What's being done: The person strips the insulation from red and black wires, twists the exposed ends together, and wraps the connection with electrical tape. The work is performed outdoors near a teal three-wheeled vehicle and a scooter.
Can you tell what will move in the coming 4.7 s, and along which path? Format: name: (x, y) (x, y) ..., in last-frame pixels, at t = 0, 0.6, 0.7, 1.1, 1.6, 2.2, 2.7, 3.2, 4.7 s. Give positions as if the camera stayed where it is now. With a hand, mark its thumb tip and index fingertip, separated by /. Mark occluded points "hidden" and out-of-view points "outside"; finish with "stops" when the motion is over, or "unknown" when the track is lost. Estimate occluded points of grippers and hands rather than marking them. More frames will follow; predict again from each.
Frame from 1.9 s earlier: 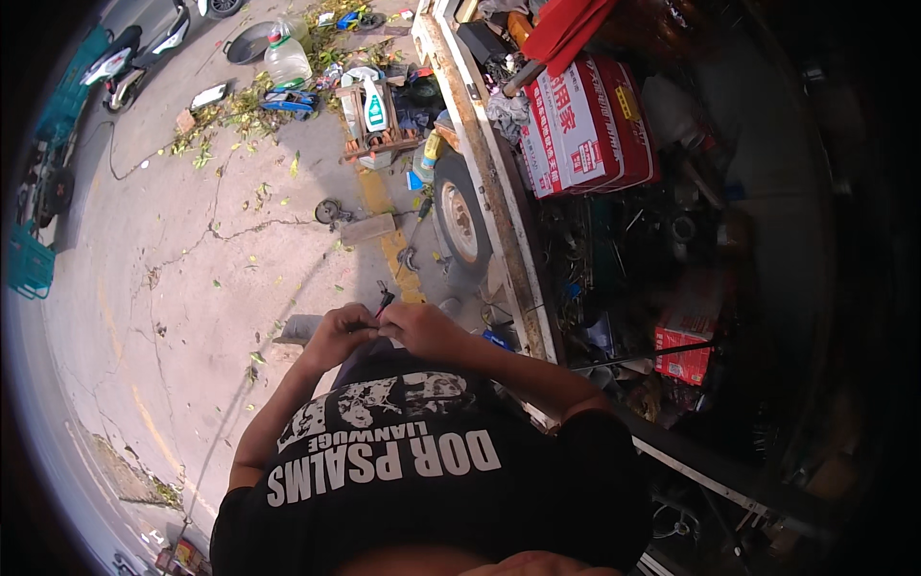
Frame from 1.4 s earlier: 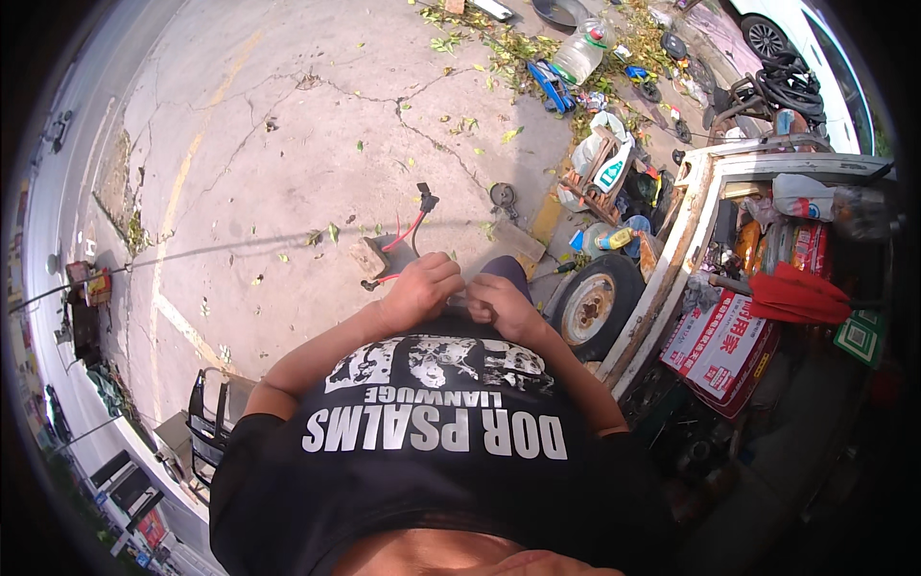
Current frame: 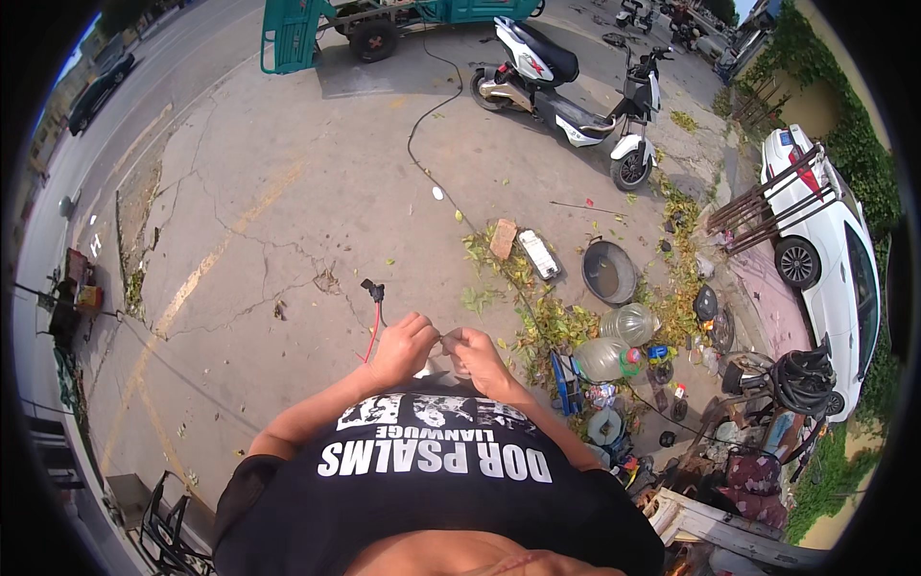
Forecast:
red and black wire with connectors: (377, 317) (410, 140) (399, 116) (393, 60) (407, 24) (434, 5) outside outside outside
left hand: (432, 343)/(436, 336) (415, 158)/(413, 157) (411, 139)/(410, 136) (414, 71)/(414, 67) (422, 30)/(424, 27) (435, 5)/(435, 7) outside outside outside
right hand: (448, 342)/(448, 345) (423, 148)/(426, 147) (418, 130)/(420, 132) (419, 69)/(420, 73) (429, 30)/(430, 31) (437, 1)/(439, 2) outside outside outside

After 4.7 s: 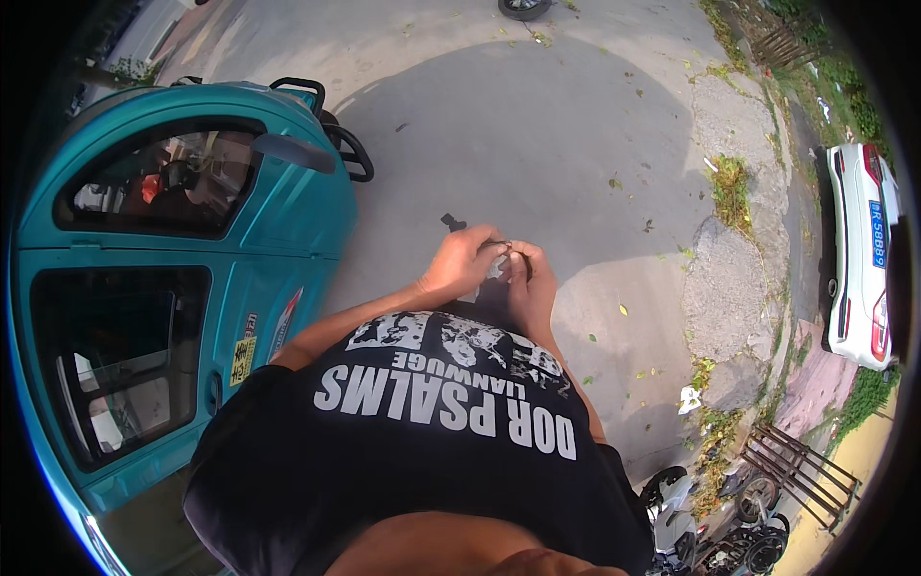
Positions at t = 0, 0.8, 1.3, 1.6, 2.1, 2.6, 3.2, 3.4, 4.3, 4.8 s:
red and black wire with connectors: (458, 228) (488, 25) outside outside outside outside outside outside outside outside
left hand: (501, 248)/(498, 248) (501, 21)/(501, 22) outside outside outside outside outside outside outside outside
right hand: (517, 255)/(515, 245) (507, 11)/(508, 10) outside outside outside outside outside outside outside outside

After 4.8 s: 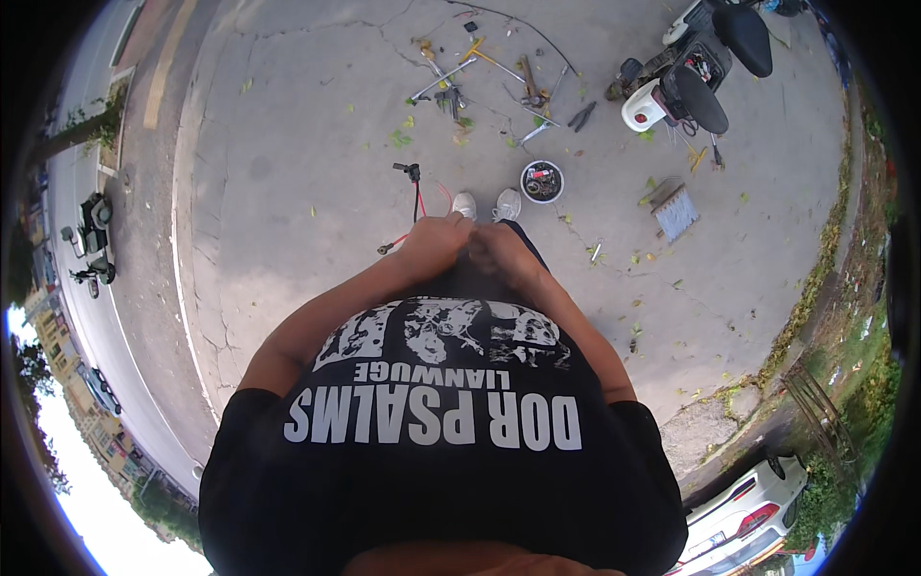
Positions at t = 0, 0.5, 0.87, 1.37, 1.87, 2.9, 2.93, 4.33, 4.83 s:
red and black wire with connectors: (417, 202) (450, 253) (464, 199) (477, 236) (490, 203) (502, 181) (502, 175) (440, 206) (454, 167)
black electrical tape roll with yellow core: (537, 187) (537, 187) (537, 187) (537, 187) hidden hidden hidden (536, 191) (530, 166)
left hand: (458, 235)/(460, 229) (475, 232)/(473, 227) (493, 243)/(486, 236) (496, 214)/(490, 212) (485, 186)/(489, 190) (490, 187)/(490, 191) (490, 184)/(489, 187) (428, 214)/(434, 217) (446, 179)/(452, 183)
right hand: (473, 230)/(470, 243) (486, 232)/(493, 229) (499, 239)/(507, 237) (514, 207)/(503, 212) (510, 196)/(508, 195) (525, 177)/(524, 174) (525, 173)/(523, 170) (541, 192)/(542, 188) (537, 172)/(536, 172)

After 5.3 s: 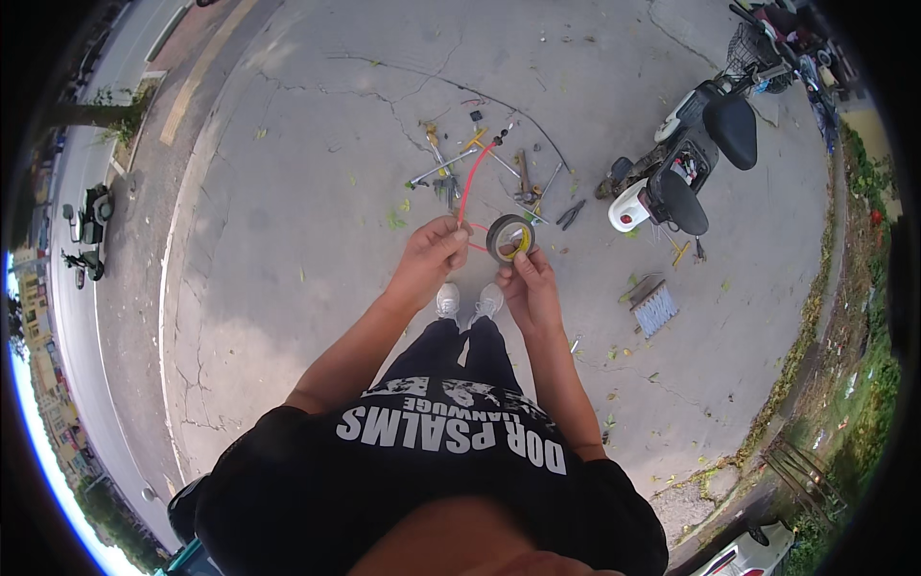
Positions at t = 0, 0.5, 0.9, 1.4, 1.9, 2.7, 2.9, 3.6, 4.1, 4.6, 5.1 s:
red and black wire with connectors: (465, 202) (461, 220) (454, 226) (448, 226) (458, 227) (503, 251) (509, 228) (523, 243) (488, 211) (496, 268) (500, 275)
black electrical tape roll with yellow core: (511, 239) (504, 242) (494, 244) (499, 253) (491, 270) (543, 327) (521, 331) (542, 299) (544, 277) (513, 265) (519, 281)
left hand: (462, 231)/(468, 238) (467, 246)/(464, 240) (457, 245)/(451, 242) (455, 244)/(454, 245) (474, 246)/(474, 243) (506, 251)/(527, 257) (504, 227)/(535, 227) (524, 270)/(550, 269) (480, 227)/(497, 225) (485, 270)/(506, 239) (497, 283)/(511, 260)
right hand: (523, 253)/(519, 243) (522, 267)/(515, 259) (512, 265)/(503, 249) (535, 260)/(517, 242) (483, 300)/(508, 290) (561, 339)/(531, 313) (531, 352)/(522, 352) (552, 316)/(542, 324) (536, 322)/(535, 312) (506, 307)/(500, 298) (511, 325)/(513, 314)

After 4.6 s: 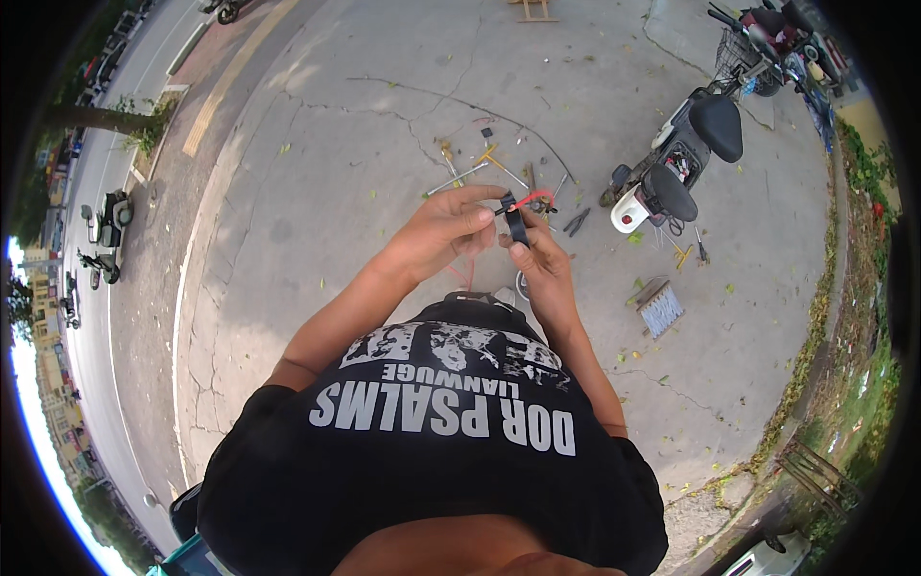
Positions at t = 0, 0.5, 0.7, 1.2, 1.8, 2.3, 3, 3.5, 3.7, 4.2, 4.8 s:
red and black wire with connectors: (501, 212) (503, 217) (504, 217) (517, 230) (511, 239) (501, 259) (490, 252) (487, 246) (487, 248) (488, 263) (487, 274)
black electrical tape roll with yellow core: (515, 222) (520, 234) (523, 236) (529, 245) (536, 275) (527, 265) (495, 224) (482, 210) (469, 213) (482, 228) (489, 246)
left hand: (492, 207)/(508, 194) (501, 218)/(513, 209) (500, 218)/(511, 210) (513, 224)/(520, 224) (516, 243)/(521, 237) (502, 261)/(510, 252) (484, 249)/(485, 252) (480, 239)/(484, 248) (479, 238)/(482, 243) (477, 254)/(482, 253) (483, 262)/(483, 268)
right hand: (510, 248)/(505, 245) (515, 262)/(516, 256) (518, 264)/(526, 265) (522, 264)/(540, 275) (544, 251)/(524, 249) (516, 265)/(510, 271) (499, 255)/(499, 247) (494, 244)/(493, 234) (495, 249)/(495, 242) (496, 262)/(493, 258) (508, 271)/(504, 267)

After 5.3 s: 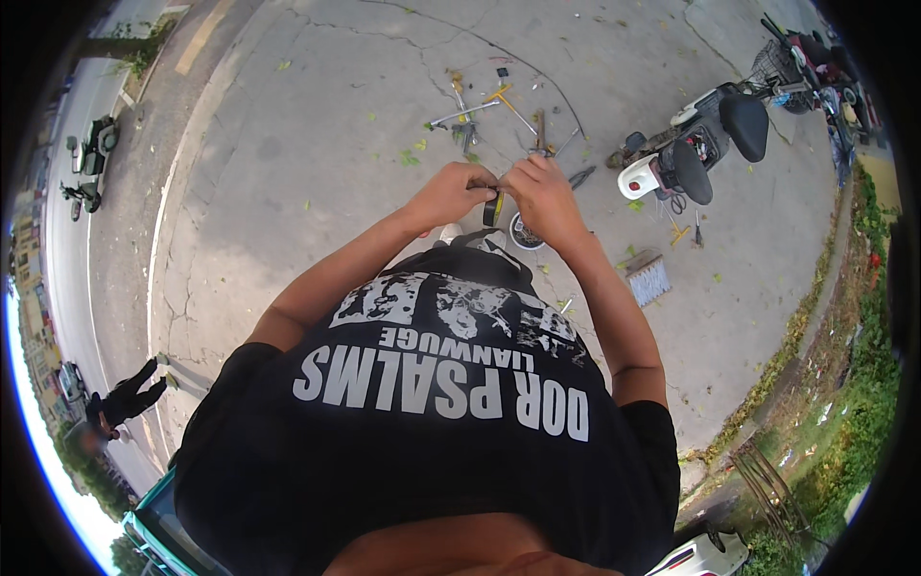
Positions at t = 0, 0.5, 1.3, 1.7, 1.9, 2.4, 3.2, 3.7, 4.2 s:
red and black wire with connectors: (499, 187) (508, 171) (498, 178) (487, 200) (488, 205) (492, 197) (495, 194) (491, 202) (506, 205)
black electrical tape roll with yellow core: (494, 209) (496, 199) (491, 226) (511, 197) (495, 172) (484, 186) (493, 226) (489, 187) (501, 213)
left hand: (488, 194)/(491, 190) (488, 182)/(492, 183) (482, 185)/(483, 180) (486, 195)/(489, 194) (482, 206)/(486, 211) (477, 192)/(474, 204) (473, 199)/(478, 189) (469, 195)/(458, 206) (483, 212)/(479, 218)
right hand: (512, 189)/(515, 186) (472, 204)/(490, 180) (469, 233)/(480, 210) (534, 159)/(488, 191) (535, 162)/(487, 202) (468, 218)/(489, 161) (500, 192)/(474, 215) (476, 230)/(493, 197) (483, 222)/(493, 193)

